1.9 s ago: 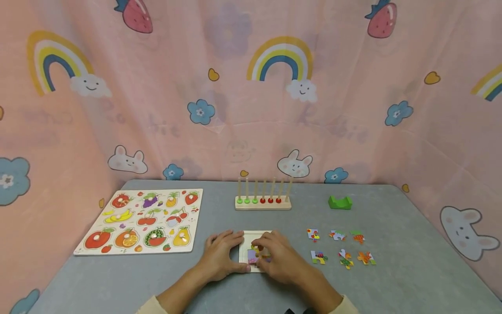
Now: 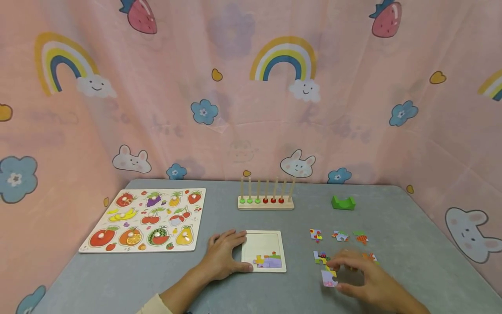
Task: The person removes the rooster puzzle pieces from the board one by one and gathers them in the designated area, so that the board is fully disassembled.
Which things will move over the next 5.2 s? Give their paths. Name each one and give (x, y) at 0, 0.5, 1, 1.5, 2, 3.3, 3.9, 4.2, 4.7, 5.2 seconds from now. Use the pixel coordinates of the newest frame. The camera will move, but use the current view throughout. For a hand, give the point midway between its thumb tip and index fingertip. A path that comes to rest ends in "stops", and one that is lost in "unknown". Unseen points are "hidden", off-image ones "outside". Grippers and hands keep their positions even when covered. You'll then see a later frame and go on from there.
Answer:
purple and yellow corner puzzle piece: (329, 277) (327, 285) stops
right hand: (338, 275) (336, 283) (336, 280) (337, 267) (326, 253) (274, 244) (271, 253) (270, 257) (274, 258) (273, 260)

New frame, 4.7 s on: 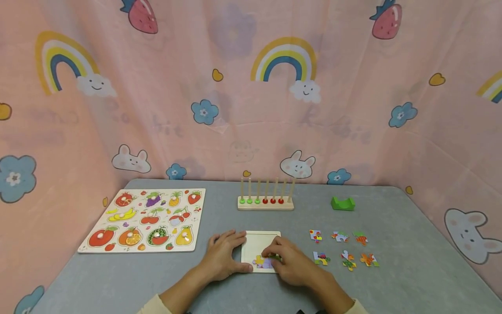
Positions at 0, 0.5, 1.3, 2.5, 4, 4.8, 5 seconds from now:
yellow and purple edge puzzle piece: (261, 262) (261, 262) (261, 262) (300, 254) (356, 278) (357, 287) (357, 287)
right hand: (274, 259) (273, 261) (271, 261) (306, 253) (363, 275) (361, 285) (360, 284)

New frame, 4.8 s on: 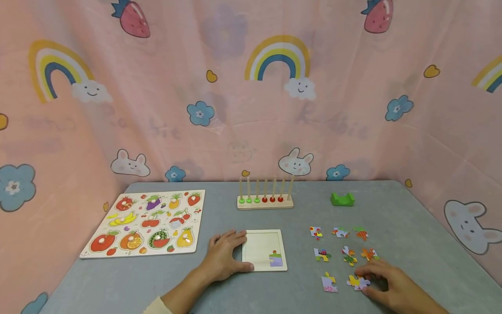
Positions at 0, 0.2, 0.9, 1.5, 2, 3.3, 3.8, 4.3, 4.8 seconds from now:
right hand: (362, 280) (361, 279) (356, 258) (328, 242) (302, 233) (279, 247) (277, 252) (279, 259) (279, 257)

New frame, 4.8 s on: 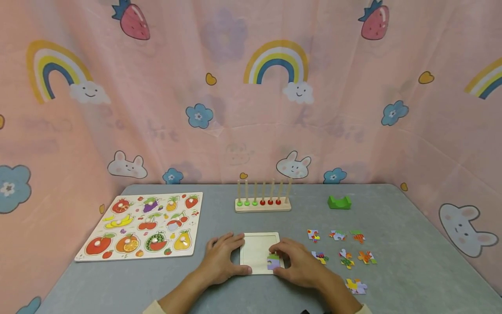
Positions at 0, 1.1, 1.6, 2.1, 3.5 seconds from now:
purple and green corner puzzle piece: (274, 262) (291, 255) (318, 257) (341, 261) (377, 278)
right hand: (277, 260) (295, 252) (321, 253) (342, 256) (376, 274)

